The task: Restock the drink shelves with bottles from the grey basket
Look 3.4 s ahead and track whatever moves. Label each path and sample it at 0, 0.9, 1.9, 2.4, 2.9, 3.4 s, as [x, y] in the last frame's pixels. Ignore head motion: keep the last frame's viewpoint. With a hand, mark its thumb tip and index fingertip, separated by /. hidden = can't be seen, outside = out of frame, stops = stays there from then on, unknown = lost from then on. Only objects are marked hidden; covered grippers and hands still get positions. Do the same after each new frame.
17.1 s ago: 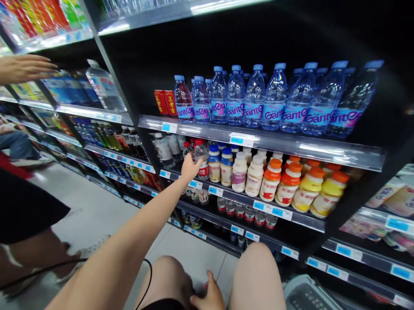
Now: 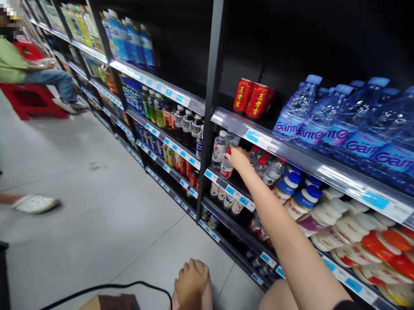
red-capped water bottle: hidden hidden [247, 164] [247, 164] [245, 162] [238, 170]

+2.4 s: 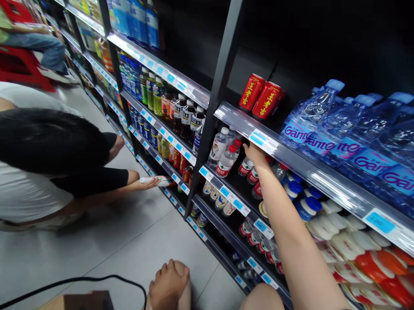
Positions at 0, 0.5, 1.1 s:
red-capped water bottle: [246, 166] [244, 164] [236, 172]
right hand: [245, 146]/[246, 142] [249, 149]/[248, 147] [241, 160]/[242, 159]

